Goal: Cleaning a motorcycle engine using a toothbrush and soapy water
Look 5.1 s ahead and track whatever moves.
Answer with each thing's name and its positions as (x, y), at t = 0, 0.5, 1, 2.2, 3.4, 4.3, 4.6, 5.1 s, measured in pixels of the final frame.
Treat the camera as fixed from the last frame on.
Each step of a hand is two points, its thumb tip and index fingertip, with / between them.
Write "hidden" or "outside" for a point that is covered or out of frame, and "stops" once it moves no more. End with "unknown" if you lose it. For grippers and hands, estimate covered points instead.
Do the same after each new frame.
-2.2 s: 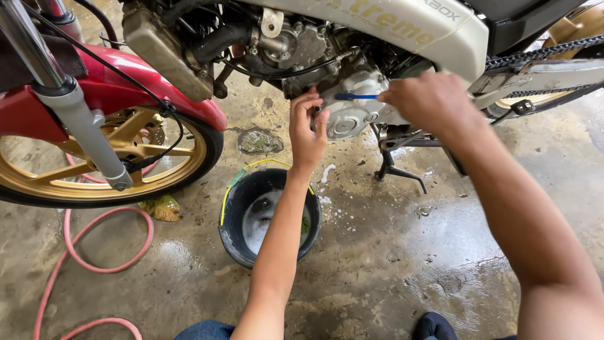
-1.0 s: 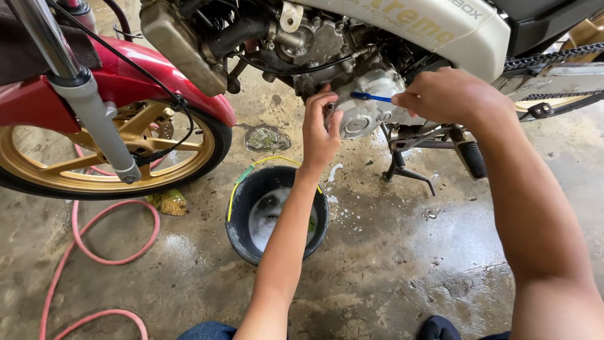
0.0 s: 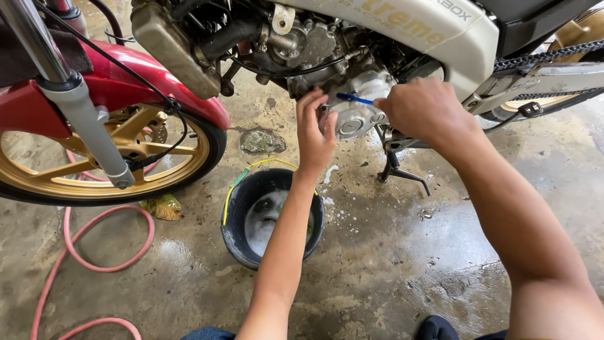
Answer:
blue toothbrush: (366, 102) (348, 102) (336, 111) (321, 125) (321, 130) (319, 139) (306, 117) (302, 105)
left hand: (335, 110)/(327, 97) (335, 113)/(331, 94) (322, 112)/(319, 101) (323, 121)/(321, 108) (323, 120)/(322, 107) (326, 119)/(322, 103) (321, 117)/(314, 102) (301, 104)/(294, 92)
right hand: (383, 107)/(405, 115) (361, 113)/(357, 109) (351, 139)/(343, 117) (313, 139)/(302, 150) (310, 142)/(299, 148) (311, 146)/(301, 152) (307, 131)/(290, 137) (300, 115)/(284, 131)

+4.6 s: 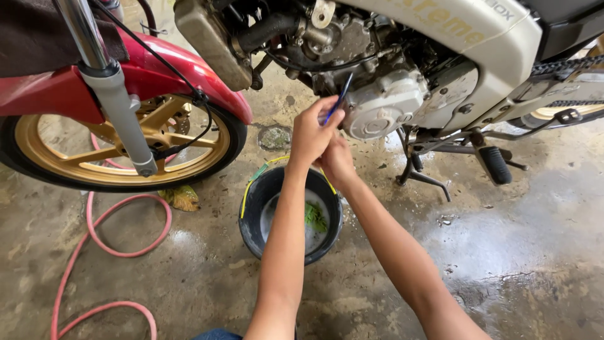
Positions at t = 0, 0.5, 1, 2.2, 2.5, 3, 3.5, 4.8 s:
blue toothbrush: (329, 113) (326, 102) (337, 100) (353, 90) (376, 92) (369, 92) (357, 96) (325, 95)
left hand: (345, 113)/(339, 99) (326, 100)/(319, 88) (327, 94)/(325, 90) (339, 92)/(342, 68) (365, 96)/(364, 66) (366, 103)/(366, 70) (357, 98)/(357, 75) (317, 104)/(319, 80)
right hand: (329, 127)/(312, 134) (323, 111)/(306, 127) (335, 112)/(319, 121) (356, 96)/(341, 113) (375, 105)/(376, 83) (366, 107)/(368, 83) (351, 114)/(360, 90) (309, 121)/(292, 121)

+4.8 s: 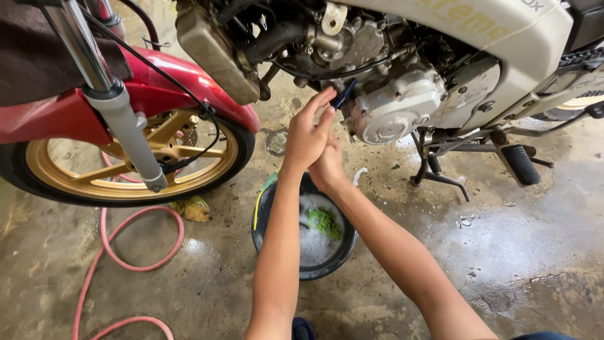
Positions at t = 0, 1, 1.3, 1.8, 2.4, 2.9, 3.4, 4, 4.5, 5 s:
blue toothbrush: (338, 102) (340, 103) (336, 109) (338, 106) (339, 105) (344, 104) (344, 104) (342, 104) (309, 172) (327, 219)
left hand: (332, 113)/(333, 89) (329, 112)/(330, 86) (329, 111)/(330, 86) (330, 109)/(335, 89) (327, 105)/(334, 86) (331, 109)/(336, 88) (330, 111)/(334, 88) (329, 108)/(337, 84) (300, 140)/(306, 135) (289, 190)/(295, 189)
right hand: (322, 129)/(305, 130) (335, 114)/(320, 113) (337, 116)/(320, 113) (322, 119)/(303, 124) (321, 111)/(310, 126) (329, 112)/(314, 121) (331, 107)/(317, 120) (329, 114)/(313, 124) (307, 178)/(306, 185) (317, 214)/(329, 224)

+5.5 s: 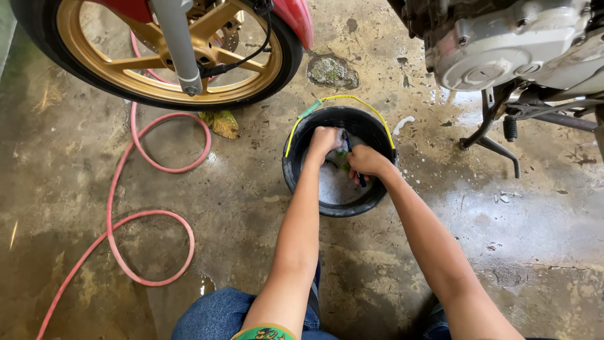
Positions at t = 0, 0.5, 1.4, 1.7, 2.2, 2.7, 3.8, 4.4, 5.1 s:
blue toothbrush: (353, 157) (358, 139) (446, 98) (441, 96) (446, 87) (464, 103) (475, 44) (481, 37) (480, 41)
left hand: (336, 134)/(340, 134) (347, 96)/(348, 94) (440, 57)/(438, 48) (439, 59)/(433, 55) (435, 75)/(435, 57) (436, 74)/(432, 56) (435, 85)/(429, 67) (451, 82)/(437, 59) (455, 83)/(440, 61)
right hand: (348, 157)/(353, 177) (360, 136)/(352, 142) (424, 130)/(434, 103) (414, 133)/(427, 120) (428, 117)/(434, 113) (471, 133)/(464, 131) (492, 18)/(487, 22) (497, 11)/(491, 16) (495, 26)/(497, 22)

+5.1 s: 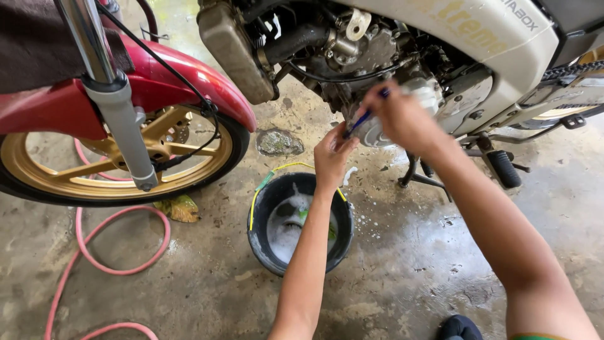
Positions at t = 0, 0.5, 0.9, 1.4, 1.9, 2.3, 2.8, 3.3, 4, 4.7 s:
blue toothbrush: (365, 114) (363, 114) (389, 94) (437, 91) (389, 127) (401, 125) (417, 120) (436, 102) (401, 119) (386, 129)
left hand: (360, 140)/(346, 123) (360, 141)/(346, 124) (356, 144)/(348, 125) (374, 130)/(361, 105) (372, 120)/(368, 98) (372, 110)/(368, 95) (378, 101)/(385, 84) (378, 99)/(393, 87) (368, 111)/(381, 103) (364, 120)/(371, 118)
right hand: (371, 104)/(372, 101) (368, 103)/(369, 101) (403, 71)/(407, 73) (476, 83)/(471, 78) (391, 132)/(383, 151) (406, 124)/(388, 146) (440, 117)/(414, 148) (458, 96)/(432, 129) (415, 142)/(387, 140) (380, 147)/(387, 124)

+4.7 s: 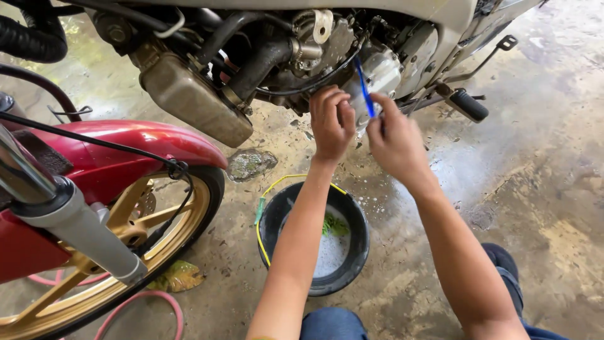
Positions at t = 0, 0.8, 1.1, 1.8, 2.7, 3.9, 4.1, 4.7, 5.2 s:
blue toothbrush: (368, 101) (386, 79) (375, 95) (384, 83) (392, 81) (376, 97) (387, 85) (371, 101) (369, 101)
left hand: (343, 100)/(349, 95) (349, 100)/(344, 89) (350, 85)/(344, 83) (353, 104)/(343, 87) (356, 117)/(340, 87) (355, 116)/(340, 88) (354, 116)/(340, 85) stops
right hand: (370, 121)/(367, 96) (396, 97)/(393, 84) (391, 110)/(383, 95) (396, 102)/(390, 92) (404, 93)/(396, 82) (391, 116)/(383, 107) (402, 103)/(394, 94) (384, 117)/(377, 110) (380, 125)/(372, 109)

